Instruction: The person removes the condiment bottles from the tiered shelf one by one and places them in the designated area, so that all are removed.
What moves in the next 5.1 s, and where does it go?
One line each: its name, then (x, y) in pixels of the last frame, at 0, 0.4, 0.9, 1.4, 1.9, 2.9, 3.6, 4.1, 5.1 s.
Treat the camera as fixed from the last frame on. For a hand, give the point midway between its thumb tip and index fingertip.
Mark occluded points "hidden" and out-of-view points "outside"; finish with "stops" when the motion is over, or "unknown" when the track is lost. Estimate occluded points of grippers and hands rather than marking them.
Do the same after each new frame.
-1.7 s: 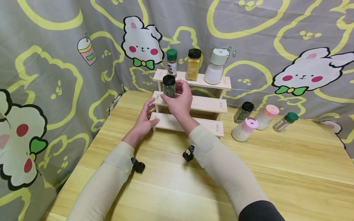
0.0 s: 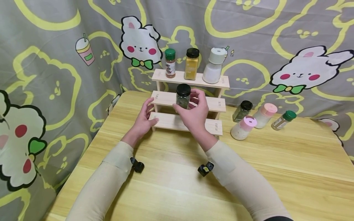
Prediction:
black-capped jar of green herbs: (183, 97) (194, 103) (206, 111) (222, 120) (233, 126) (270, 135) (274, 132) (272, 131) (267, 132)
right hand: (182, 97) (194, 104) (205, 112) (221, 121) (233, 126) (270, 135) (274, 132) (273, 130) (270, 131)

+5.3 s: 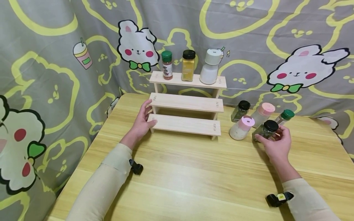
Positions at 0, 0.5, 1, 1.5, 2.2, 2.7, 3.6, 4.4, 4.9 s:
right hand: (268, 130) (268, 130) (272, 135) (269, 141) (258, 148) (248, 147) (236, 139) (232, 128) (231, 118)

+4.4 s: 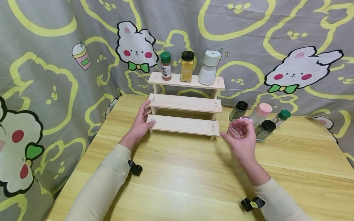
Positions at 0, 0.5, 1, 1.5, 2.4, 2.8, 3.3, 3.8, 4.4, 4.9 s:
right hand: (230, 128) (229, 118) (228, 102) (224, 88) (214, 68) (211, 64) (209, 65) (209, 65) (209, 66) (209, 69)

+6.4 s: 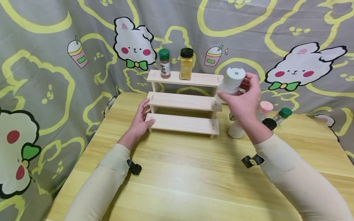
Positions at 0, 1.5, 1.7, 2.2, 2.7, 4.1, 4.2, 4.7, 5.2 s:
white shaker with pale green lid: (230, 85) (283, 103) (291, 107) (301, 116) (301, 122) (288, 134) stops
right hand: (230, 82) (283, 101) (292, 104) (305, 114) (306, 119) (290, 132) stops

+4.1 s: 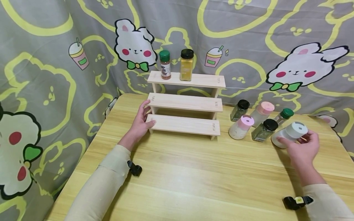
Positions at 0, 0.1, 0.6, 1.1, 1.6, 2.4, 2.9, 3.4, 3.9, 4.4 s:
right hand: (292, 133) (292, 132) (292, 133) (292, 133) (293, 138) (294, 148) (286, 152) (271, 152) (262, 149) (253, 143)

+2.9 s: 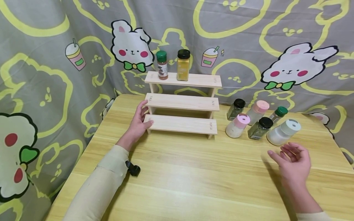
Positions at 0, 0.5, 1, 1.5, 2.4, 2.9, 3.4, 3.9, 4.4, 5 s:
right hand: (281, 149) (267, 149) (258, 146) (249, 140) (235, 123) (225, 111) (219, 96) (209, 80) (197, 68) (185, 61)

